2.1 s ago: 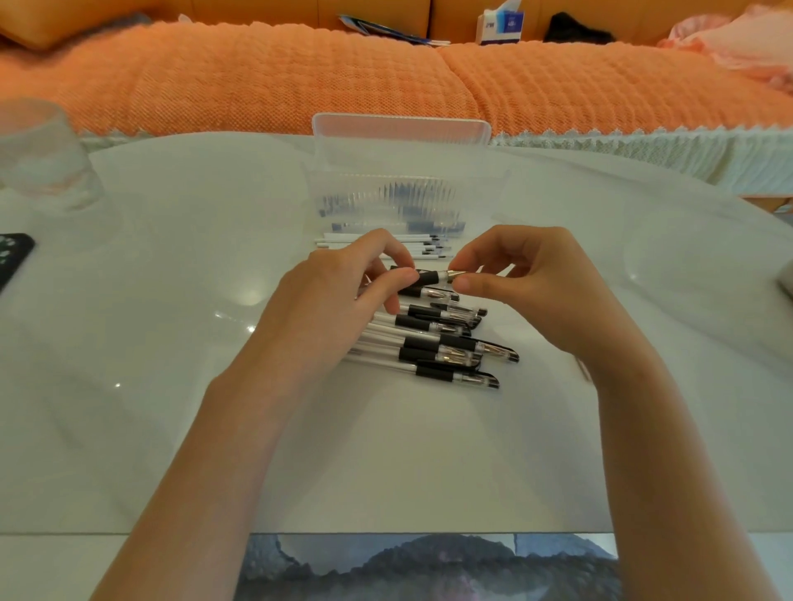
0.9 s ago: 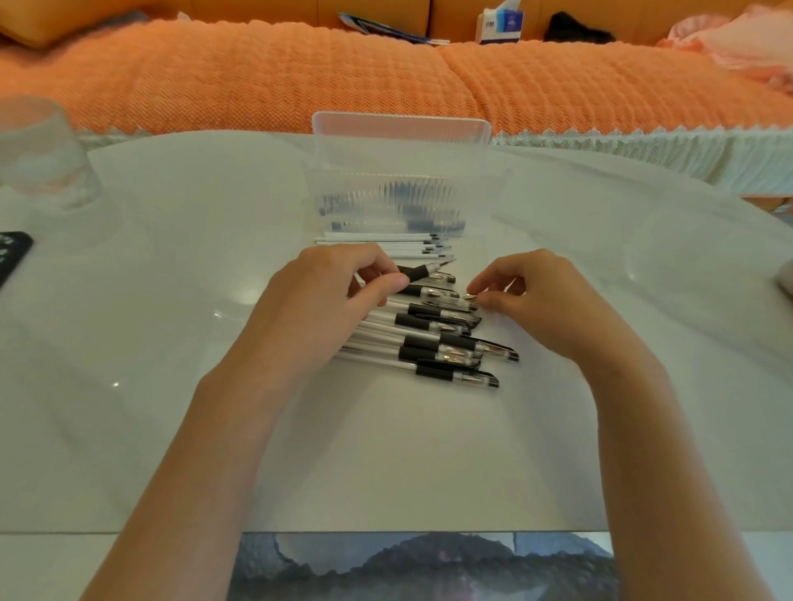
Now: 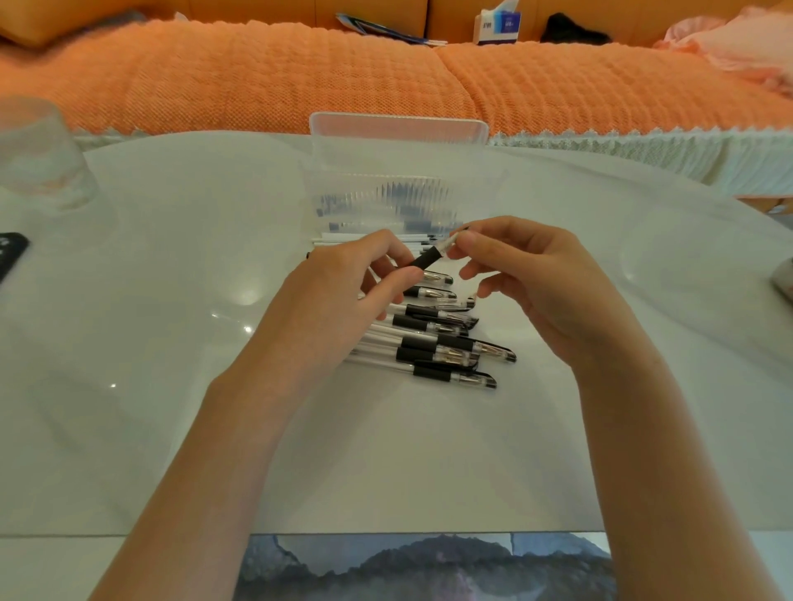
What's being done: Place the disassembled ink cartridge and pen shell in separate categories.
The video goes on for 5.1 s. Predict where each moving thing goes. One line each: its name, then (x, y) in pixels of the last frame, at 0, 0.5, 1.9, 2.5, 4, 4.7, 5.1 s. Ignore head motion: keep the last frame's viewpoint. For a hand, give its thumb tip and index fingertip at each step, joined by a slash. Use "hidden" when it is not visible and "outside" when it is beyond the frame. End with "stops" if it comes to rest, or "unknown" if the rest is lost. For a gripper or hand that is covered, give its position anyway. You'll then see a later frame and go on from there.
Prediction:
clear pen barrel with black grip: (419, 263) (410, 278) (374, 261) (330, 232) (363, 276) stops
white ink refill: (456, 235) (571, 286) hidden hidden hidden hidden hidden
white ink refill: (392, 258) (392, 258) (402, 257) (412, 216) (396, 267) (394, 274) (404, 267)
left hand: (422, 272)/(418, 275) (414, 283)/(410, 287) (374, 265)/(374, 268) (334, 239)/(334, 237) (390, 280)/(398, 258) (413, 271)/(415, 269) (409, 263)/(409, 267)
right hand: (463, 236)/(450, 239) (572, 228)/(560, 228) (456, 248)/(452, 250) (494, 230)/(488, 231) (420, 256)/(417, 260) (413, 260)/(414, 278) (432, 265)/(432, 265)

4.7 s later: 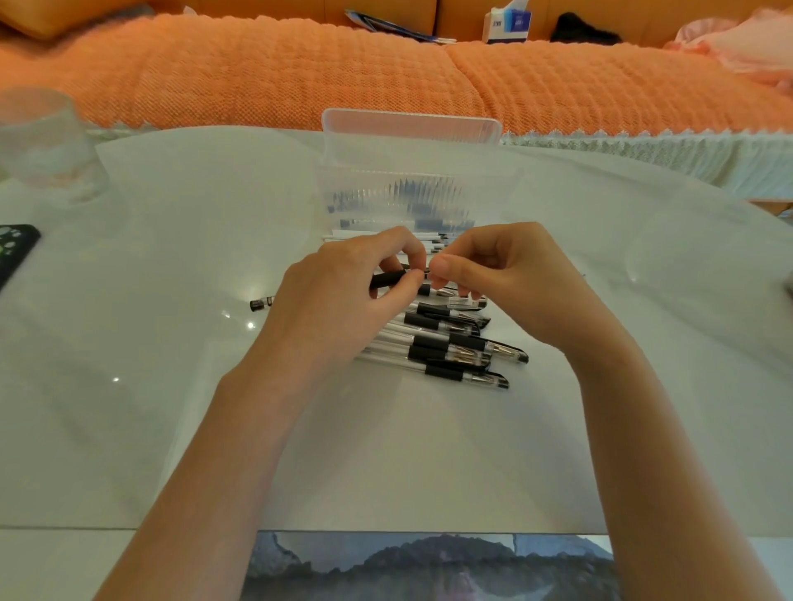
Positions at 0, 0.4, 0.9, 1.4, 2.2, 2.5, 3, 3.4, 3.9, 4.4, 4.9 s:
clear pen barrel with black grip: (377, 281) (374, 277) (369, 277) (371, 280) (381, 278) (384, 279) (382, 277) (385, 278) (409, 267) stops
silver pen tip cone: (482, 300) (482, 300) (482, 300) (483, 299) (446, 267) (428, 273) (433, 273) (437, 274) (436, 266) (438, 257) (442, 256)
left hand: (427, 269)/(430, 267) (424, 261)/(424, 265) (414, 264)/(413, 266) (414, 275)/(420, 267) (419, 282)/(420, 267) (424, 286)/(425, 267) (422, 286)/(422, 267) (424, 286)/(425, 266) (417, 244)/(424, 248) (421, 243)/(420, 246) (413, 257)/(415, 271)
right hand: (427, 258)/(428, 277) (446, 263)/(446, 263) (516, 292)/(508, 284) (478, 297)/(471, 290) (445, 267)/(443, 259) (428, 262)/(424, 274) (432, 248)/(429, 276) (434, 241)/(427, 277) (430, 254)/(432, 266) (436, 247)/(437, 264) (438, 246)/(441, 263)

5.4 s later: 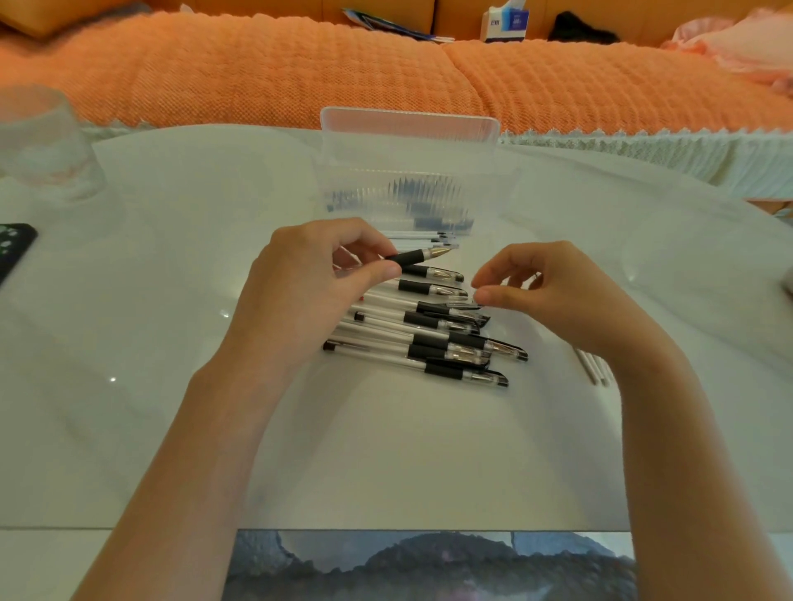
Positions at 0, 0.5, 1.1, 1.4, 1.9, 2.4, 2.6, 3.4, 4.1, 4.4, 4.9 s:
clear pen barrel with black grip: (392, 260) (391, 264) (391, 262) (411, 269) (420, 262) (382, 213) (398, 158) hidden hidden hidden hidden
clear pen barrel with black grip: hidden hidden hidden hidden hidden (393, 267) (393, 267) (408, 249) (399, 271) (396, 273) (379, 274)
clear pen cap with black clip: (460, 305) (465, 293) (464, 262) (451, 264) (451, 254) (435, 195) (453, 147) hidden hidden hidden hidden
clear pen cap with black clip: (446, 274) (446, 274) (446, 274) (446, 274) (446, 274) (446, 274) (446, 274) (460, 248) (439, 260) (440, 258) (461, 270)
left hand: (404, 265)/(402, 255) (405, 267)/(403, 259) (401, 266)/(401, 258) (412, 270)/(414, 262) (415, 259)/(431, 254) (381, 218)/(400, 193) (393, 156)/(415, 134) (445, 170)/(456, 166) (446, 266)/(433, 258) (450, 260)/(431, 257) (426, 283)/(406, 257)
right hand: (468, 291)/(469, 287) (470, 293)/(473, 292) (488, 254)/(477, 253) (464, 256)/(456, 258) (468, 244)/(459, 241) (447, 259)/(443, 254) (441, 268)/(439, 264) (461, 247)/(463, 238) (448, 251)/(440, 253) (451, 254)/(444, 259) (470, 263)/(468, 261)

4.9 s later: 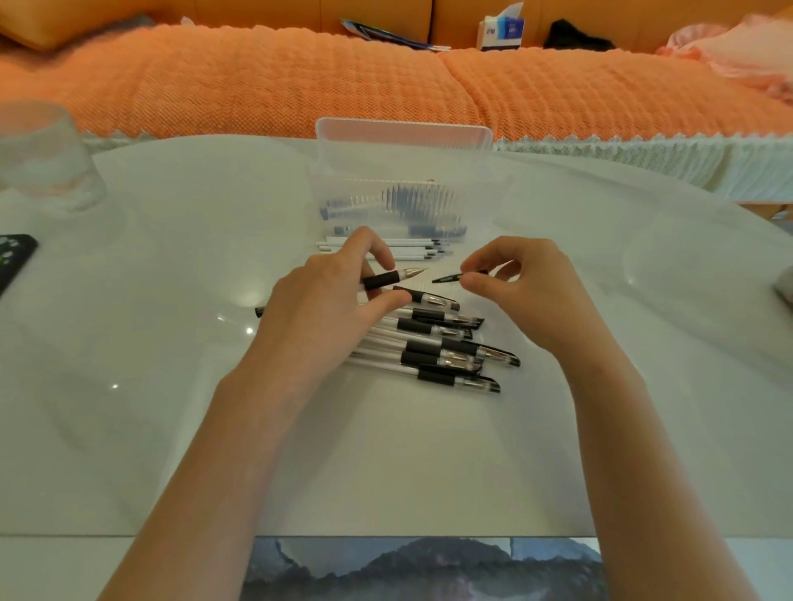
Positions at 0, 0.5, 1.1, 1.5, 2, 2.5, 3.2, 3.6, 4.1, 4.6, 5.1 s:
clear pen barrel with black grip: (370, 283) (377, 286) (375, 281) (381, 279) (383, 283) (399, 268) (415, 264) (417, 271) (410, 276) (387, 266) (377, 263)
white ink refill: hidden hidden hidden hidden hidden (425, 255) (440, 245) (471, 238) (575, 325) (576, 329) (576, 332)
clear pen cap with black clip: (452, 278) (445, 293) stops
silver pen tip cone: (414, 271) (427, 280) (424, 277) (430, 274) (435, 278) (470, 275) (470, 309) stops
left hand: (418, 291)/(398, 265) (414, 291)/(405, 273) (424, 277)/(422, 273) (418, 286)/(406, 269) (420, 296)/(409, 264) (402, 266)/(396, 271) (422, 269)/(413, 264) (422, 277)/(415, 271) (414, 280)/(407, 281) (390, 267)/(384, 273) (380, 263)/(374, 266)
right hand: (463, 270)/(460, 268) (457, 240)/(440, 257) (425, 273)/(423, 271) (427, 262)/(426, 251) (430, 274)/(427, 274) (464, 275)/(464, 270) (450, 245)/(443, 251) (525, 197)/(507, 210) (556, 251)/(552, 263) (486, 240)/(477, 234) (436, 253)/(426, 249)

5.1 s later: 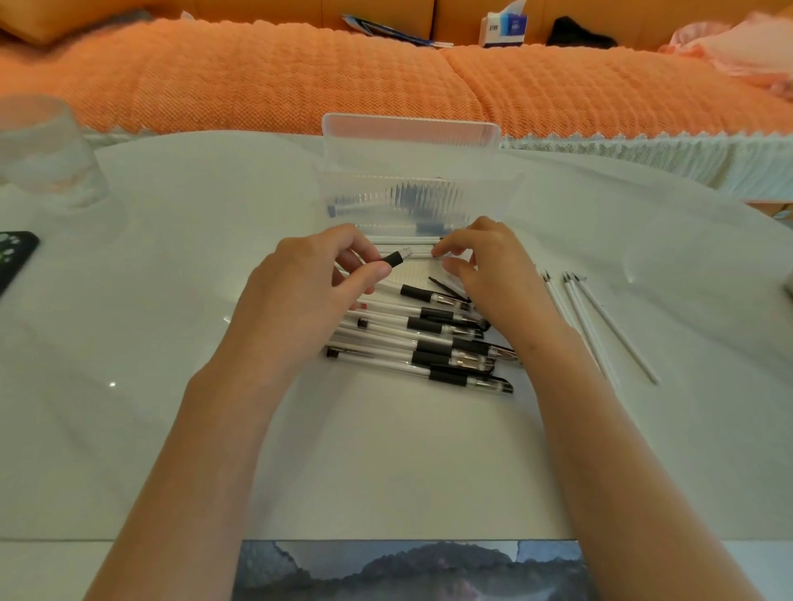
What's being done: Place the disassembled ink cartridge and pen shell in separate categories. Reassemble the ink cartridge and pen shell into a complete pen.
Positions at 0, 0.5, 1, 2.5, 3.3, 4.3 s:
clear pen barrel with black grip: (389, 261) (377, 251) (334, 228) (369, 271) (375, 280) (361, 277)
white ink refill: (415, 257) (413, 256) (424, 221) (424, 268) (435, 267) (417, 266)
left hand: (391, 261)/(385, 265) (379, 252)/(373, 251) (337, 233)/(340, 224) (395, 276)/(398, 265) (434, 266)/(430, 269) (411, 266)/(416, 266)
right hand: (445, 252)/(434, 248) (459, 250)/(456, 253) (493, 242)/(491, 243) (448, 256)/(440, 272) (430, 260)/(431, 268) (515, 296)/(509, 291)

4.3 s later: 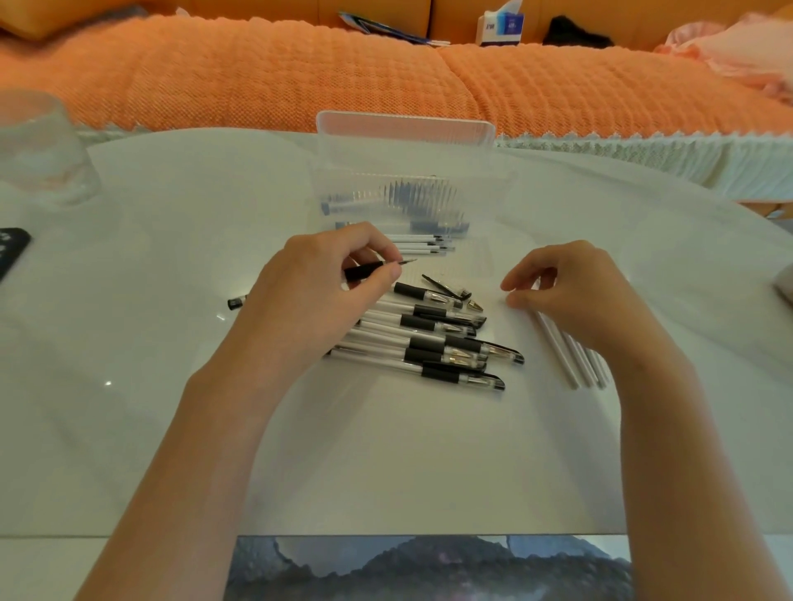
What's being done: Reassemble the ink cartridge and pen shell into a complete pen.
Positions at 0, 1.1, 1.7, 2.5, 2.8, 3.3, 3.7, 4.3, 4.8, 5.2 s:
clear pen barrel with black grip: (353, 274) (371, 281) (376, 281) (376, 280) (377, 279) (394, 271) (400, 263) (402, 256) (380, 266) (369, 260)
white ink refill: (404, 261) (422, 271) hidden hidden hidden hidden hidden hidden hidden hidden
clear pen cap with black clip: (447, 289) (447, 289) (447, 289) (447, 289) (447, 289) (447, 289) (447, 289) (447, 289) (441, 284) (456, 263)
silver pen tip cone: (475, 306) (443, 268) (424, 276) (426, 275) (427, 274) (425, 263) (436, 254) (446, 246) (432, 259) (424, 254)
left hand: (403, 263)/(408, 263) (417, 283)/(414, 273) (424, 285)/(416, 263) (422, 286)/(412, 269) (423, 289)/(413, 269) (403, 247)/(413, 267) (415, 262)/(411, 255) (400, 258)/(409, 254) (390, 265)/(393, 258) (381, 262)/(383, 253)
right hand: (508, 294)/(502, 288) (437, 275)/(440, 262) (425, 254)/(413, 268) (423, 249)/(420, 277) (424, 249)/(419, 287) (426, 256)/(423, 260) (435, 250)/(430, 253) (461, 234)/(455, 242) (441, 275)/(446, 273) (461, 259)/(461, 254)

